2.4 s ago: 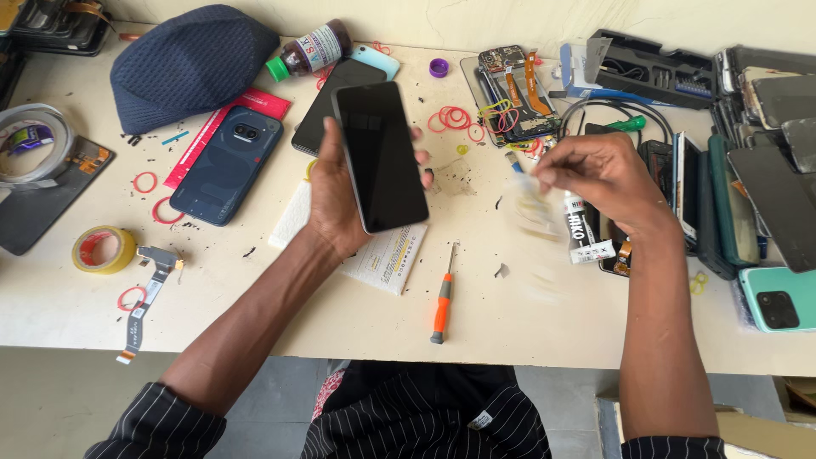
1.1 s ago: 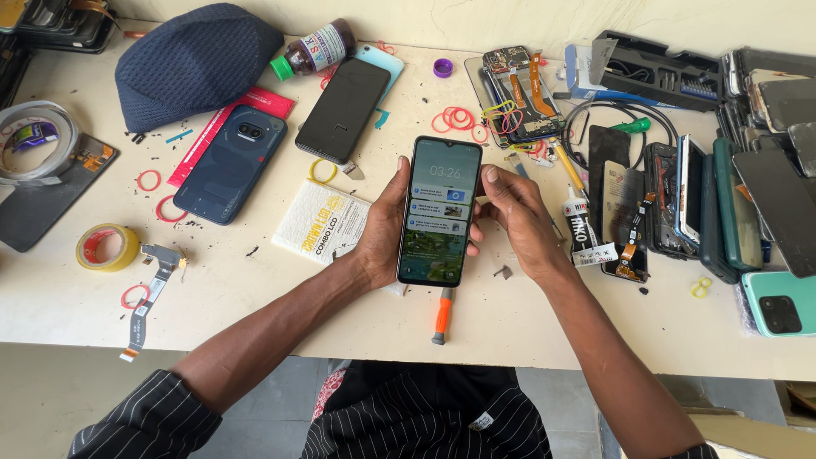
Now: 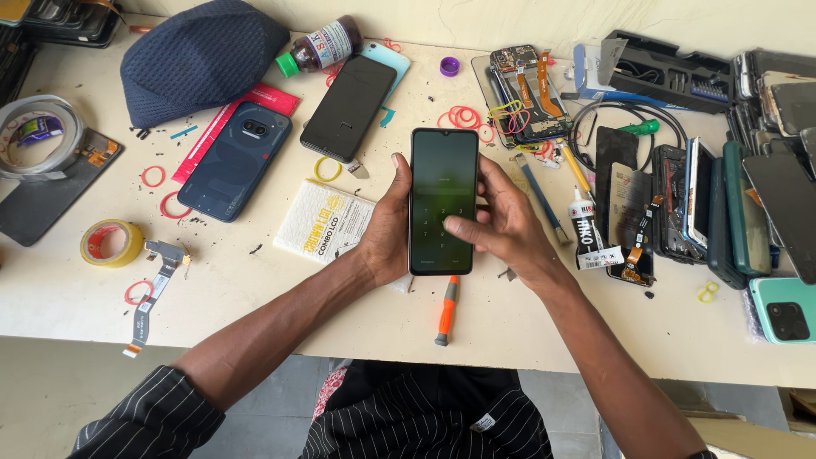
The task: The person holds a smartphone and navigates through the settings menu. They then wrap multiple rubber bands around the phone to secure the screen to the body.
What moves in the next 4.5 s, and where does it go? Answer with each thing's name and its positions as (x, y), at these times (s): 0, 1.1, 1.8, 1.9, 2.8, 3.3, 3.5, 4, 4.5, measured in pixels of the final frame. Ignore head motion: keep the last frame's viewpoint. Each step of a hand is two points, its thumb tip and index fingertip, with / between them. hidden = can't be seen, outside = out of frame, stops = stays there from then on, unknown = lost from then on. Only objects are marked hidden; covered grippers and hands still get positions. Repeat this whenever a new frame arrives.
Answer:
right hand: (451, 228)/(457, 156) (439, 211)/(462, 155) (448, 224)/(459, 157) (442, 227)/(460, 158) (431, 225)/(463, 157) (428, 225)/(462, 160) (434, 219)/(461, 160) stops

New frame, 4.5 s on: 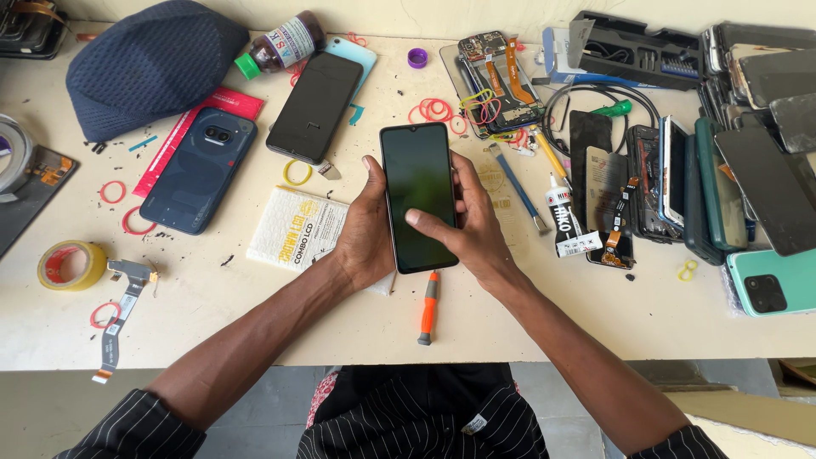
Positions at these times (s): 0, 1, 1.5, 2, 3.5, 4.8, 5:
left hand: (365, 157)/(444, 168) (383, 166)/(445, 170) (384, 165)/(448, 172) (385, 165)/(445, 168) (388, 162)/(457, 178) stops
right hand: (411, 220)/(433, 156) (452, 178)/(444, 195) (467, 166)/(451, 194) (441, 189)/(442, 196) (459, 164)/(450, 194) (458, 171)/(451, 196) (483, 155)/(461, 180)

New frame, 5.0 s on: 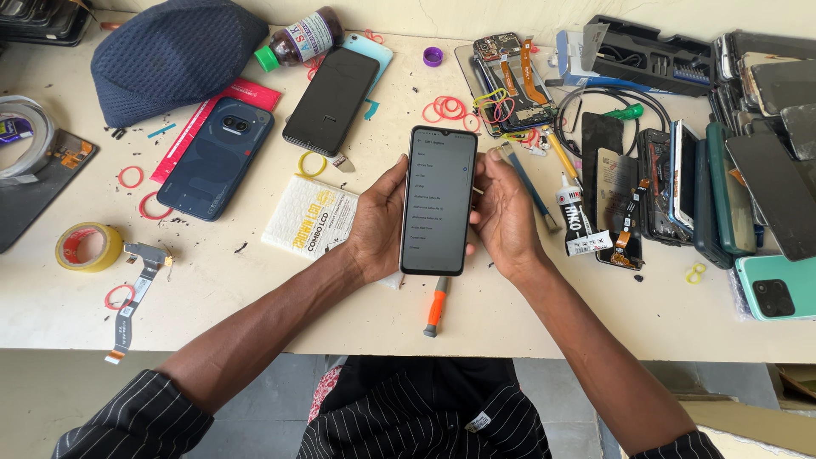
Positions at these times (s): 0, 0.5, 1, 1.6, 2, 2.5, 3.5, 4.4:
black smartphone: (439, 200) (428, 214) stops
left hand: (403, 156)/(465, 170) (386, 145)/(449, 135) (385, 147)/(441, 136) (387, 145)/(443, 135) stops
right hand: (498, 150)/(474, 176) (504, 149)/(460, 173) (463, 178)/(445, 180) (460, 184)/(449, 183) (467, 178)/(446, 178) (454, 203)/(462, 188) (458, 199)/(458, 185) (459, 209)/(451, 181)

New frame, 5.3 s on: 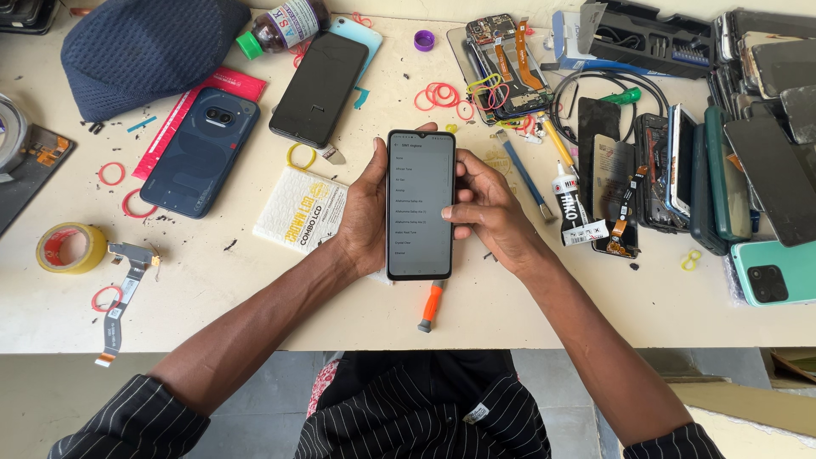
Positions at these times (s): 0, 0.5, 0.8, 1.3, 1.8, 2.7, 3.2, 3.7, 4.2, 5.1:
right hand: (447, 215)/(437, 169) (449, 206)/(437, 169) (451, 204)/(436, 166) (437, 241)/(427, 158) (449, 218)/(441, 167) (444, 222)/(436, 158) (435, 236)/(428, 150) (441, 238)/(431, 155) (447, 223)/(435, 161) (444, 223)/(436, 145)

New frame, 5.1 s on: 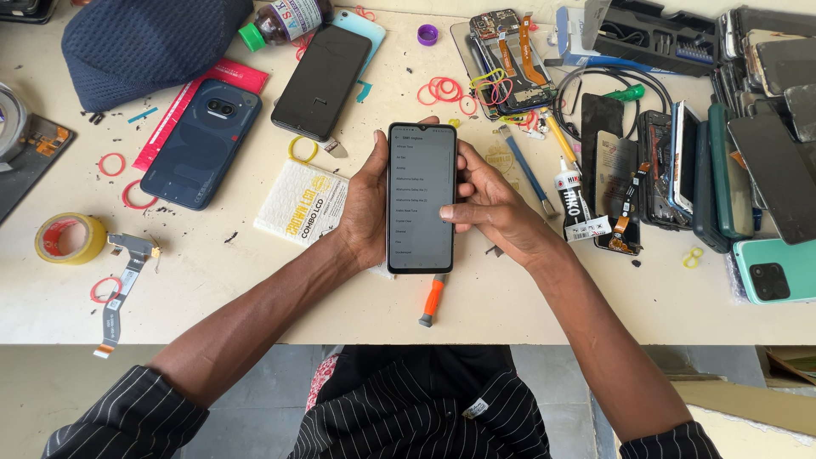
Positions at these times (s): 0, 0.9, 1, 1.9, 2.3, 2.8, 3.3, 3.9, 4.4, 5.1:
left hand: (375, 131)/(437, 120) (374, 133)/(437, 123) (374, 133)/(438, 122) (375, 133)/(437, 122) (375, 131)/(440, 121) (377, 133)/(439, 122) (376, 132)/(439, 122) (376, 131)/(441, 120) (375, 133)/(437, 124) (374, 131)/(455, 144)
right hand: (448, 219)/(440, 140) (443, 220)/(436, 144) (444, 212)/(435, 142) (450, 216)/(435, 151) (457, 205)/(439, 152) (453, 208)/(439, 154) (456, 212)/(441, 155) (446, 240)/(441, 141) (450, 212)/(437, 145) (467, 158)/(433, 144)

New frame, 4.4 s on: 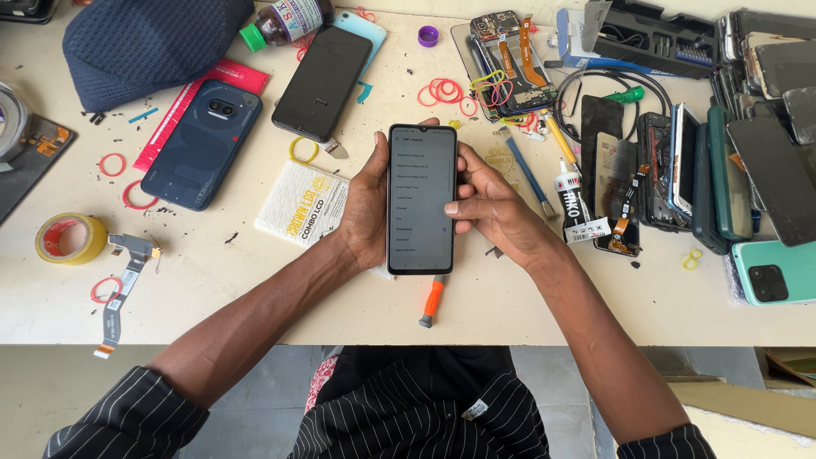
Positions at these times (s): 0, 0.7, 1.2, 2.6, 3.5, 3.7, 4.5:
black smartphone: (421, 199) (420, 199) (414, 195) (392, 251) (405, 204) (412, 208) (412, 215)
yellow rubber band: (454, 124) (454, 124) (454, 124) (454, 124) (455, 151) (465, 156) (467, 172)
left hand: (375, 134)/(437, 125) (375, 131)/(455, 144) (360, 130)/(449, 165) (439, 184)/(478, 243) (423, 165)/(436, 172) (428, 173)/(445, 175) (435, 180)/(454, 182)
right hand: (450, 212)/(437, 145) (467, 158)/(433, 144) (496, 139)/(432, 138) (449, 226)/(432, 204) (458, 156)/(457, 141) (478, 152)/(469, 140) (472, 170)/(467, 165)

